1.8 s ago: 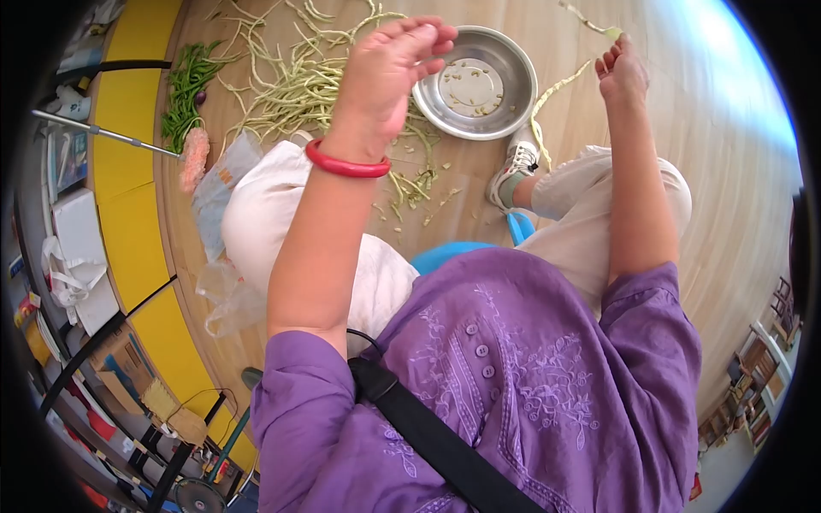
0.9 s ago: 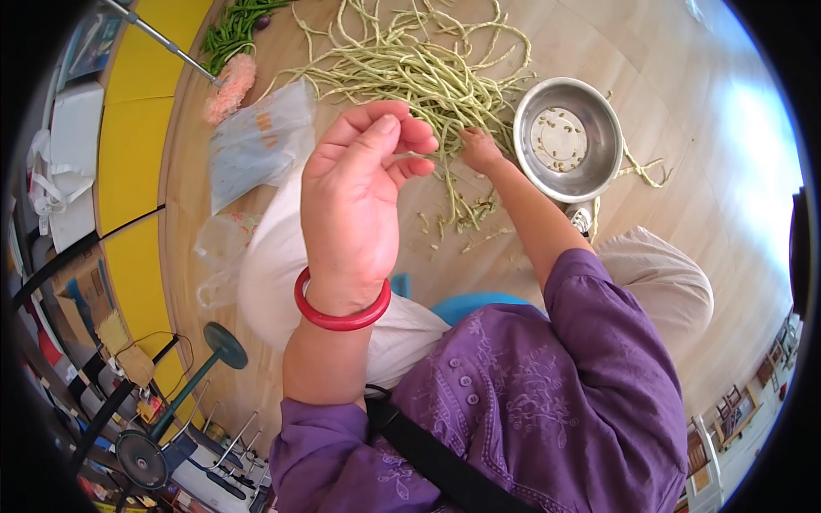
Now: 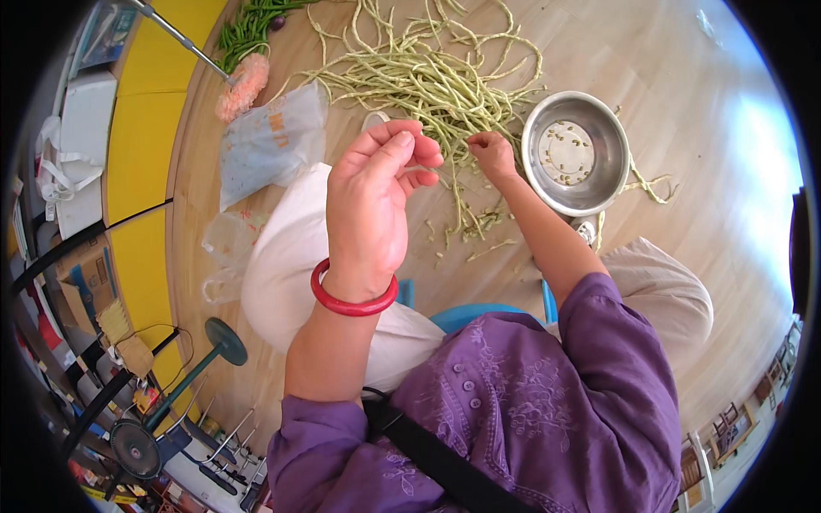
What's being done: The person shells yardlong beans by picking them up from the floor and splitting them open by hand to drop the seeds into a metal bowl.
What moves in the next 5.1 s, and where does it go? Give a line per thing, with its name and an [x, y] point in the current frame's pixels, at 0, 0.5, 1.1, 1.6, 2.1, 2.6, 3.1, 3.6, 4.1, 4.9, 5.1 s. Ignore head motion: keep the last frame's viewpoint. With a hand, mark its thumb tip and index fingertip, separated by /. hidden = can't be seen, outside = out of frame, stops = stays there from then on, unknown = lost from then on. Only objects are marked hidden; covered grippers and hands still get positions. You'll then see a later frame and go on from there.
pale curved yardlong bean: [471, 141] [515, 184] [605, 262] [615, 265] [624, 266] [605, 274] [615, 255] [624, 235] [636, 236] [617, 241] [616, 240]
left hand: [400, 135]/[414, 127] [498, 176]/[510, 179] [596, 272]/[607, 270] [629, 253]/[633, 237] [639, 252]/[634, 244] [638, 239]/[636, 250] [645, 215]/[644, 228] [647, 217]/[644, 217] [652, 226]/[645, 226] [644, 216]/[640, 225] [642, 209]/[639, 220]
right hand: [472, 148]/[470, 138] [527, 199]/[535, 192] [637, 253]/[620, 243] [632, 263]/[620, 258] [651, 249]/[641, 248] [649, 245]/[643, 248] [662, 230]/[656, 233] [674, 211]/[667, 215] [655, 224]/[651, 228] stops

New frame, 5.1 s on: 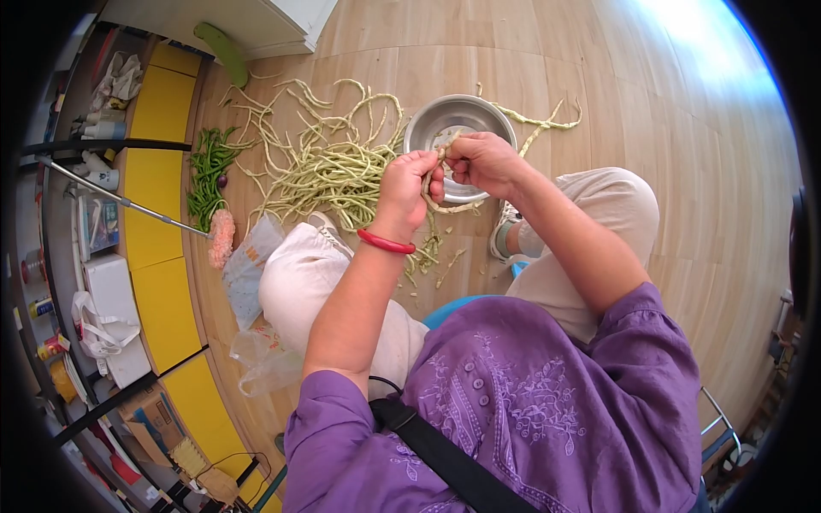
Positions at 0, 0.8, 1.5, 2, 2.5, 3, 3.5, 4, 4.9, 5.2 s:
pale curved yardlong bean: [427, 187] [427, 182] [407, 181] [397, 169] [414, 167] [433, 165] [427, 169] [437, 159] [442, 152] [444, 157]
left hand: [431, 151]/[436, 160] [427, 149]/[433, 159] [404, 143]/[411, 151] [385, 141]/[393, 133] [413, 162]/[409, 151] [429, 167]/[427, 165] [423, 148]/[433, 155] [430, 147]/[437, 149] [445, 155]/[441, 156] [445, 158]/[445, 165]
right hand: [448, 148]/[452, 151] [436, 157]/[443, 165] [461, 146]/[454, 134] [431, 158]/[431, 175] [428, 154]/[424, 161] [440, 161]/[442, 166] [436, 153]/[438, 160] [450, 139]/[452, 146] [450, 150]/[451, 154] [450, 155]/[452, 159]

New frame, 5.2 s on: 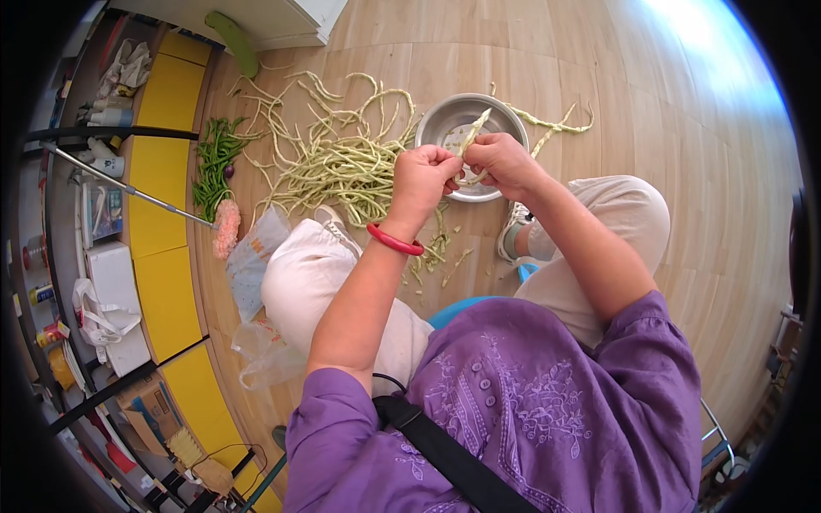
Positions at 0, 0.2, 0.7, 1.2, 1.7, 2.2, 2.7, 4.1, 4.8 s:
pale curved yardlong bean: [460, 156] [456, 154] [454, 147] [450, 144] [456, 150] [462, 152] [460, 151] [455, 155] [455, 157]
left hand: [461, 158]/[461, 165] [450, 154]/[456, 160] [452, 158]/[454, 160] [449, 155]/[448, 153] [459, 166]/[453, 160] [462, 167]/[459, 164] [449, 156]/[454, 159] stops
right hand: [466, 155]/[468, 159] [460, 151]/[465, 158] [468, 141]/[464, 145] [463, 150]/[460, 155] [460, 158]/[459, 162] [466, 162]/[468, 167] [460, 158]/[459, 165] [461, 171]/[465, 175] [459, 166]/[464, 177]

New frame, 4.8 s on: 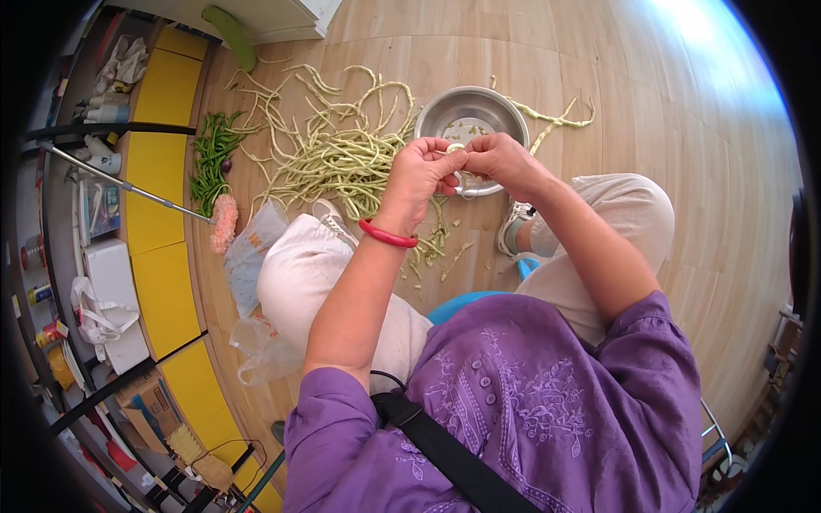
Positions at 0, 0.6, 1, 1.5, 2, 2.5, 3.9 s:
pale curved yardlong bean: [455, 150] [453, 168] [510, 132] [566, 110] [556, 104] stops
left hand: [458, 154]/[454, 148] [463, 166]/[457, 153] [451, 150]/[454, 139] [370, 164]/[379, 152] [223, 251]/[233, 230] [209, 270]/[211, 263] [247, 249]/[255, 237]
right hand: [460, 159]/[465, 170] [464, 160]/[467, 173] [510, 112]/[508, 122] [541, 94]/[547, 86] [430, 231]/[430, 230] [378, 298]/[379, 298] [428, 195]/[430, 189]

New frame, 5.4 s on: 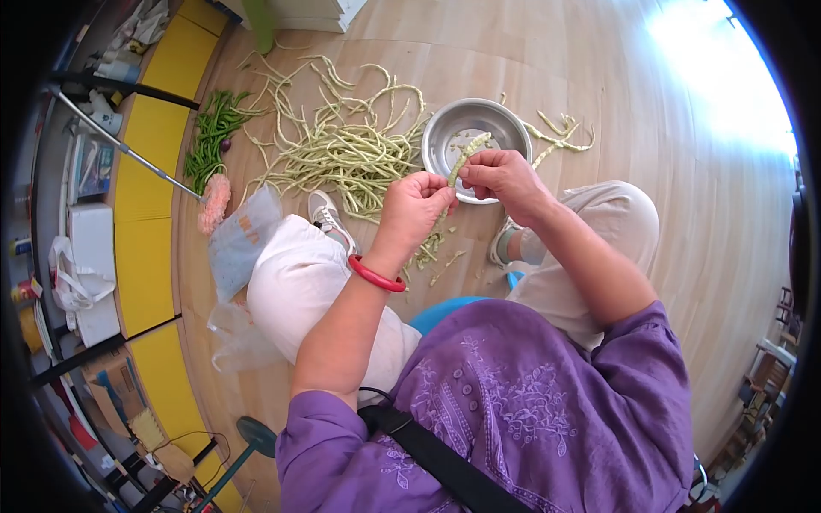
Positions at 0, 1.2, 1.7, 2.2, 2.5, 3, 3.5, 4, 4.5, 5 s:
short light green yardlong bean: [460, 162] [470, 134] [582, 109] [576, 106] stops
long light green yardlong bean: hidden hidden hidden hidden [438, 199] [386, 195] [380, 161] [434, 139] [454, 132] [458, 145]
left hand: [455, 188]/[456, 186] [459, 170]/[459, 175] [312, 153]/[322, 144] [261, 193]/[274, 183] [268, 196]/[282, 186] [256, 204]/[264, 197] [375, 220]/[383, 211] [435, 187]/[441, 184] [460, 162]/[461, 162] [462, 157]/[467, 168]
right hand: [463, 170]/[463, 175] [469, 150]/[469, 159] [523, 122]/[521, 123] [436, 220]/[427, 214] [436, 218]/[431, 215] [380, 216]/[381, 210] [381, 166]/[372, 175] [447, 164]/[442, 167] [470, 156]/[470, 160] [473, 135]/[476, 146]

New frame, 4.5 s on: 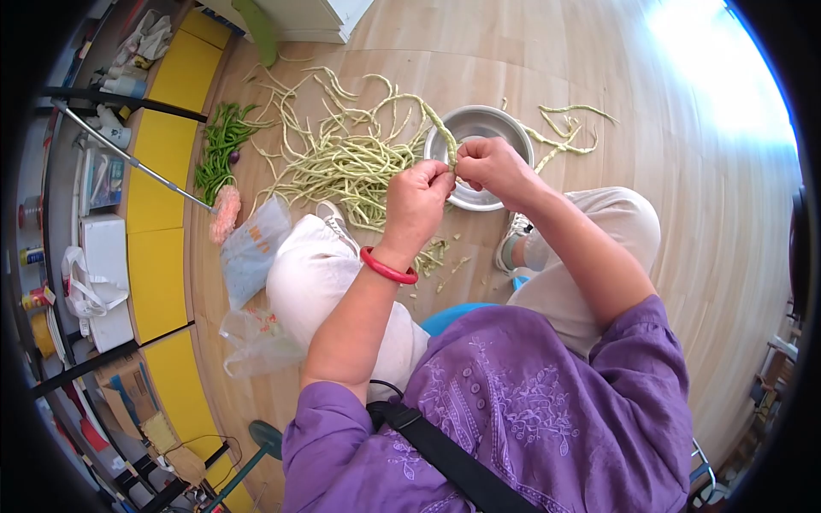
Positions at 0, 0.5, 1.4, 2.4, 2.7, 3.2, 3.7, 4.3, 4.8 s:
long light green yardlong bean: [449, 144] [452, 156] [457, 173] [447, 172] [457, 169] [569, 99] [566, 107] stops
pale green yardlong bean: hidden hidden hidden hidden hidden hidden [395, 170] [351, 151] [349, 200]
left hand: [452, 175]/[454, 175] [453, 170]/[459, 181] [451, 187]/[456, 191] [450, 191]/[451, 193] [458, 200]/[457, 198] [284, 173]/[293, 170] [297, 196]/[304, 194] [315, 194]/[321, 188] [367, 192]/[374, 186]
right hand: [461, 169]/[462, 173] [464, 149]/[467, 159] [468, 142]/[465, 152] [445, 176]/[448, 185] [452, 162]/[450, 173] [560, 98]/[562, 93] [399, 174]/[395, 169] [366, 154]/[366, 148] [423, 239]/[419, 232]

